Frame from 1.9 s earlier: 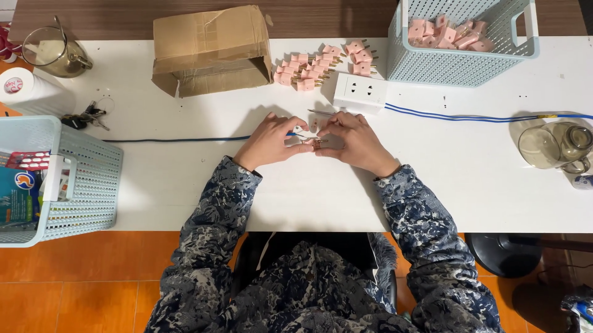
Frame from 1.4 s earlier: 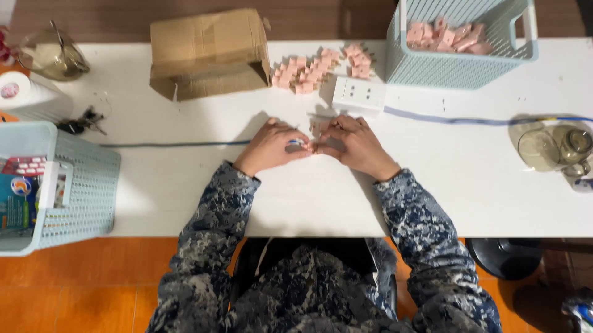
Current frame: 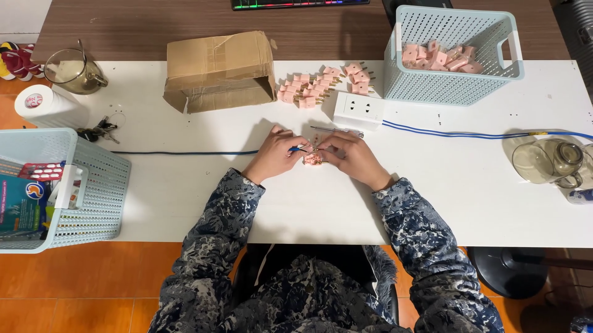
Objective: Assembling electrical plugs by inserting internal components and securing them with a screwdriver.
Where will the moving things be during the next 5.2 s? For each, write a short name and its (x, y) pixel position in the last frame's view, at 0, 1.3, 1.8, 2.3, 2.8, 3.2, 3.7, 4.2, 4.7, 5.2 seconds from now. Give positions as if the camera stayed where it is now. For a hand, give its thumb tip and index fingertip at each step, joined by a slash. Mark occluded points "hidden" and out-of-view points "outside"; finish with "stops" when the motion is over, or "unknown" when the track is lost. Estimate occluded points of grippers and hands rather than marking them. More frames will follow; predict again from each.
small clear-handled screwdriver: (335, 131) (335, 131) (335, 131) (335, 131) (335, 131) (335, 131) (335, 131) (335, 131) (336, 121) (337, 113)
left hand: (310, 151)/(307, 148) (304, 142)/(298, 155) (306, 147)/(300, 159) (306, 149)/(302, 159) (309, 168)/(310, 145) (309, 164)/(314, 147) (309, 165)/(314, 153) stops
right hand: (319, 154)/(319, 147) (321, 143)/(324, 139) (318, 144)/(321, 140) (316, 149)/(317, 146) (317, 154)/(320, 151) (321, 153)/(320, 151) (322, 154)/(322, 154) (324, 149)/(323, 148) (346, 132)/(349, 123) (343, 119)/(346, 98)

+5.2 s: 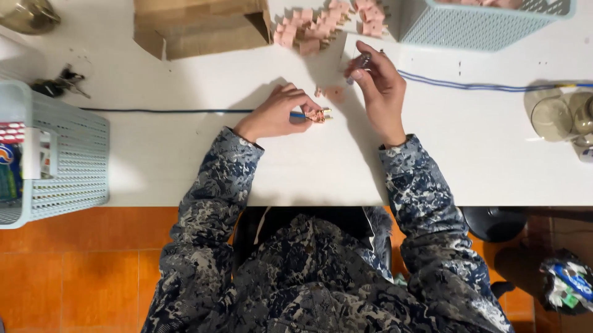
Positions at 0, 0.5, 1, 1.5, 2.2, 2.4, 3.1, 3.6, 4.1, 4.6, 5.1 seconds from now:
small clear-handled screwdriver: (358, 68) (332, 88) (332, 87) (329, 90) (327, 98) stops
right hand: (355, 72)/(361, 44) (335, 87)/(333, 68) (332, 89)/(332, 71) (326, 94)/(329, 73) (322, 104)/(319, 84) (329, 96)/(325, 77) stops

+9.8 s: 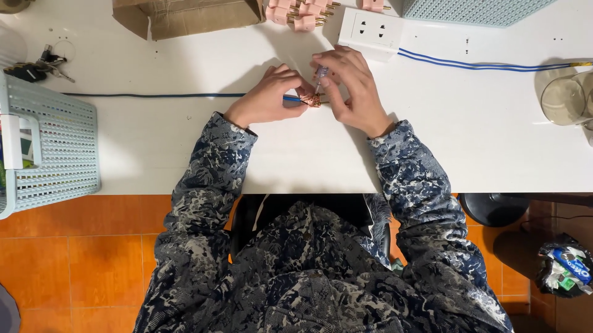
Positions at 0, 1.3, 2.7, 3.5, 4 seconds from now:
small clear-handled screwdriver: (321, 78) (339, 100) stops
left hand: (307, 107)/(311, 99) (310, 108)/(307, 106) (315, 90)/(312, 100) (314, 90)/(310, 101) (309, 98)/(308, 95)
right hand: (323, 78)/(315, 60) (329, 106)/(329, 101) (325, 94)/(322, 86) (320, 95)/(321, 87) (321, 98)/(322, 93)

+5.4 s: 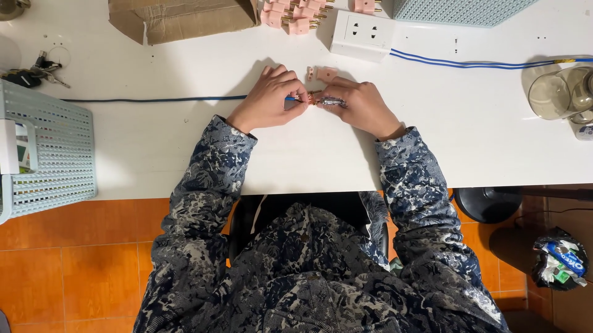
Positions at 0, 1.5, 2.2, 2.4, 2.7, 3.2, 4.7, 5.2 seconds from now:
small clear-handled screwdriver: (331, 102) (327, 101) (333, 85) (343, 74) (330, 77) (322, 82) stops
left hand: (304, 105)/(301, 103) (309, 105)/(303, 98) (307, 105)/(306, 92) (307, 105)/(309, 92) (308, 104)/(304, 99) (307, 105)/(300, 100) (310, 107)/(300, 100) (307, 104)/(296, 103)
right hand: (319, 105)/(320, 101) (320, 103)/(317, 99) (334, 89)/(325, 76) (331, 83)/(333, 59) (332, 79)/(333, 50) (327, 82)/(324, 59) (315, 88)/(324, 58) (317, 90)/(320, 64)

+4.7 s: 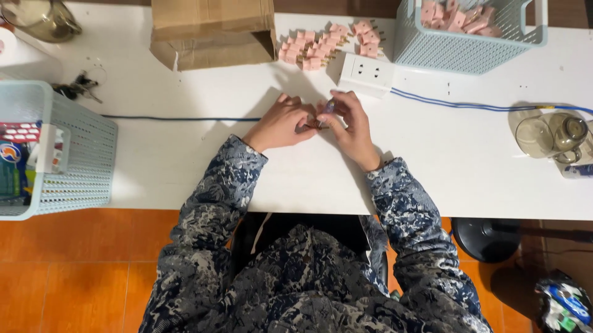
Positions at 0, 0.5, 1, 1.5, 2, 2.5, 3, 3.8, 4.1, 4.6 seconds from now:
right hand: (323, 115)/(333, 90) (325, 116)/(329, 94) (324, 117)/(325, 100) (323, 116)/(324, 98) (322, 117)/(326, 98) stops

